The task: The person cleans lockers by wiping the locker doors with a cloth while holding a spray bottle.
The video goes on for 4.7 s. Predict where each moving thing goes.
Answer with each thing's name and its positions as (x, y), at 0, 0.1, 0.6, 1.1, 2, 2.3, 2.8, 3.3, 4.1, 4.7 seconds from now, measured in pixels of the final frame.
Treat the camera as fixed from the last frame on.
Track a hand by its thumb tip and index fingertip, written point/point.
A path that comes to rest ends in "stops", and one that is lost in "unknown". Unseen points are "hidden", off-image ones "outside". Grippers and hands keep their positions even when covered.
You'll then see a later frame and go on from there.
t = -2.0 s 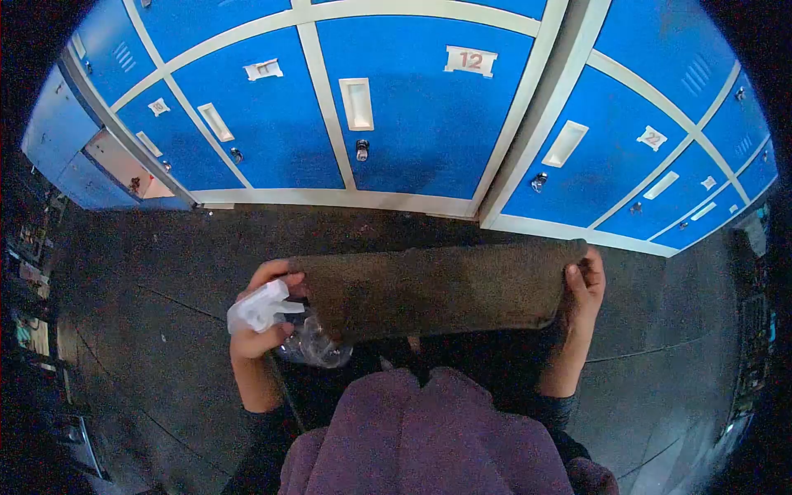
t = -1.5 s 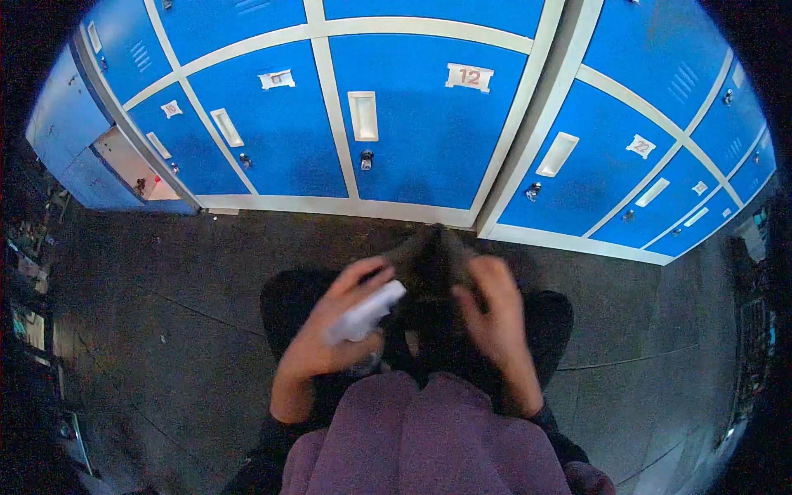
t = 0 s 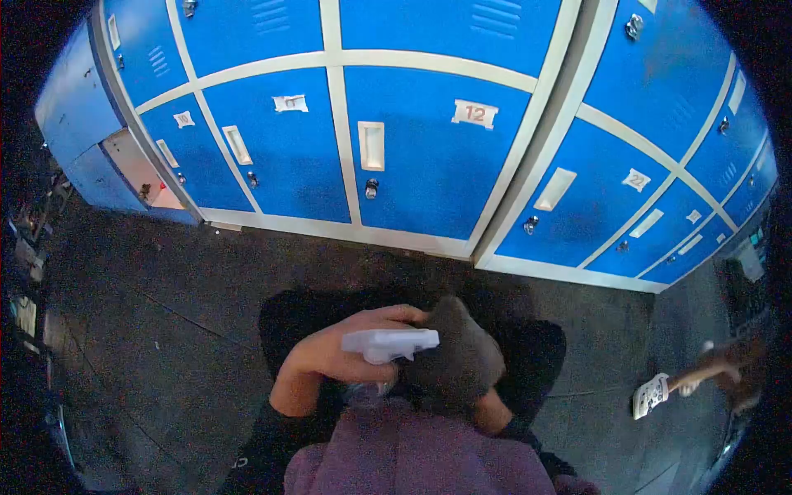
dark grey-brown cloth: (453, 353) (443, 340) (469, 322) (472, 305) (437, 82) (424, 217) (432, 120) (420, 149) (497, 89) (453, 236)
clear spray bottle with white trigger: (379, 360) (370, 351) (341, 304) (352, 286) (355, 297) (362, 295) (363, 299) (365, 294) (362, 301) (360, 301)
left hand: (389, 380)/(425, 341) (388, 362)/(414, 319) (353, 299)/(353, 245) (363, 284)/(358, 224) (361, 297)/(355, 262) (378, 300)/(371, 263) (379, 299)/(374, 267) (377, 294)/(373, 265) (372, 301)/(374, 272) (368, 300)/(370, 271)
right hand: (421, 352)/(409, 324) (414, 347)/(405, 320) (455, 308)/(440, 279) (477, 285)/(475, 260) (398, 107)/(398, 69) (410, 227)/(392, 213) (403, 139)/(394, 111) (393, 167)/(386, 142) (460, 89)/(481, 59) (433, 245)/(441, 226)

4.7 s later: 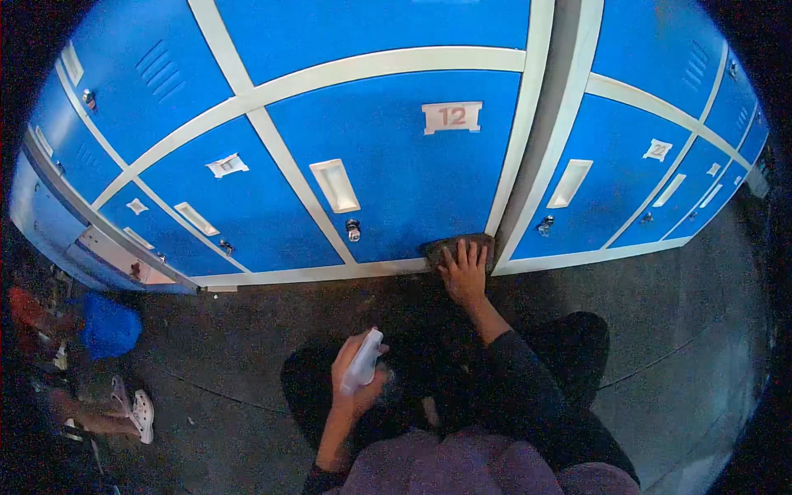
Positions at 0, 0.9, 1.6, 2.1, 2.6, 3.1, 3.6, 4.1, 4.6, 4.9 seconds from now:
dark grey-brown cloth: (459, 252) (421, 208) (379, 110) (350, 162) (361, 61) (428, 241) (413, 137) (403, 210) (438, 205) (455, 100)
right hand: (440, 267)/(443, 245) (409, 226)/(386, 210) (353, 154)/(334, 112) (344, 188)/(314, 173) (329, 101)/(311, 50) (425, 254)/(401, 243) (389, 171)/(376, 134) (396, 232)/(377, 214) (428, 225)/(419, 198) (415, 124)/(428, 79)

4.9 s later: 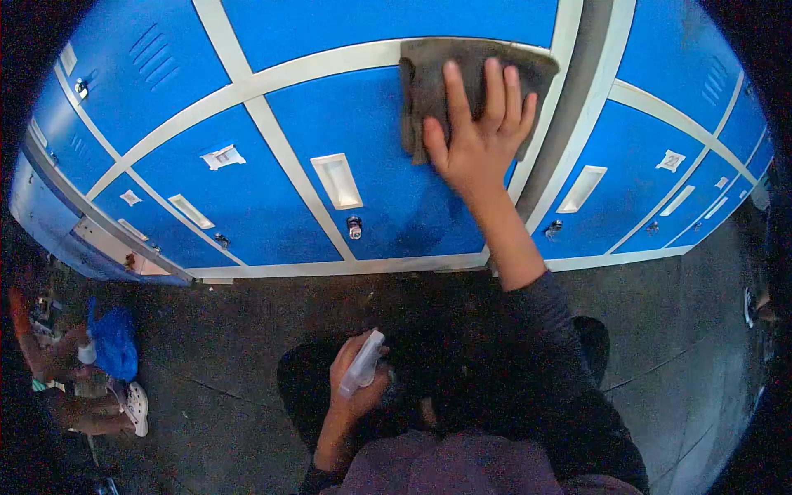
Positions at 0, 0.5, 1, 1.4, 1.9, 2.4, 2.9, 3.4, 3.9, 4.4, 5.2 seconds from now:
dark grey-brown cloth: (473, 97) (443, 238) (514, 86) (475, 233) (509, 117) (494, 185) (519, 303) (535, 282) (546, 272) (435, 46) (425, 221)
clear spray bottle with white trigger: (372, 371) (369, 377) (375, 374) (376, 375) (375, 375) (377, 372) (384, 370) (399, 370) (335, 376) (344, 367) (344, 361)
left hand: (381, 367)/(373, 335) (380, 373)/(374, 341) (382, 369)/(376, 336) (384, 369)/(377, 337) (382, 369)/(377, 337) (387, 367)/(380, 333) (392, 364)/(382, 322) (403, 357)/(371, 294) (341, 369)/(301, 309) (354, 361)/(325, 309) (352, 353)/(325, 303)
right hand: (427, 120)/(445, 72) (433, 256)/(424, 235) (450, 100)/(495, 49) (448, 241)/(464, 215) (449, 138)/(489, 83) (468, 199)/(476, 167) (534, 294)/(524, 282) (552, 269)/(540, 262) (579, 266)/(554, 248) (382, 51)/outside (416, 242)/(396, 226)

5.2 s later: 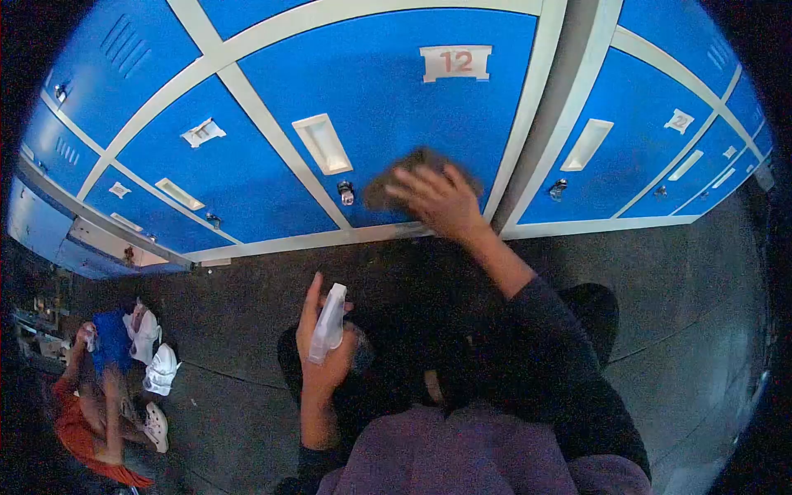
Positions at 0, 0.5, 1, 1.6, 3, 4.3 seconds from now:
dark grey-brown cloth: (421, 183) (396, 115) (414, 186) (450, 156) (465, 202) (391, 193)
right hand: (412, 206)/(390, 189) (373, 154)/(356, 119) (413, 203)/(386, 189) (429, 171)/(433, 142) (444, 219)/(448, 192) (390, 210)/(356, 202)

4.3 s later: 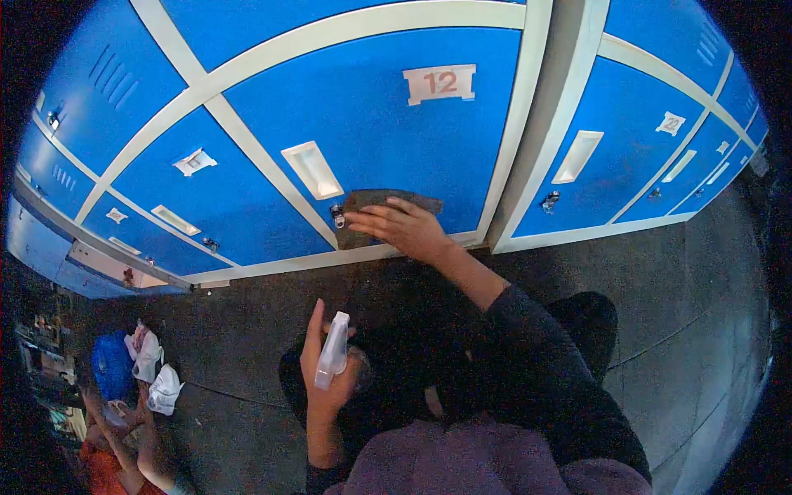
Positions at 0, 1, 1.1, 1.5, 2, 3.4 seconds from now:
dark grey-brown cloth: (384, 214) (367, 234) (367, 238) (397, 244) (361, 97) (359, 167)
right hand: (383, 231)/(350, 225) (363, 248)/(338, 241) (363, 255)/(339, 246) (396, 257)/(373, 251) (326, 147)/(312, 100) (344, 195)/(320, 174)

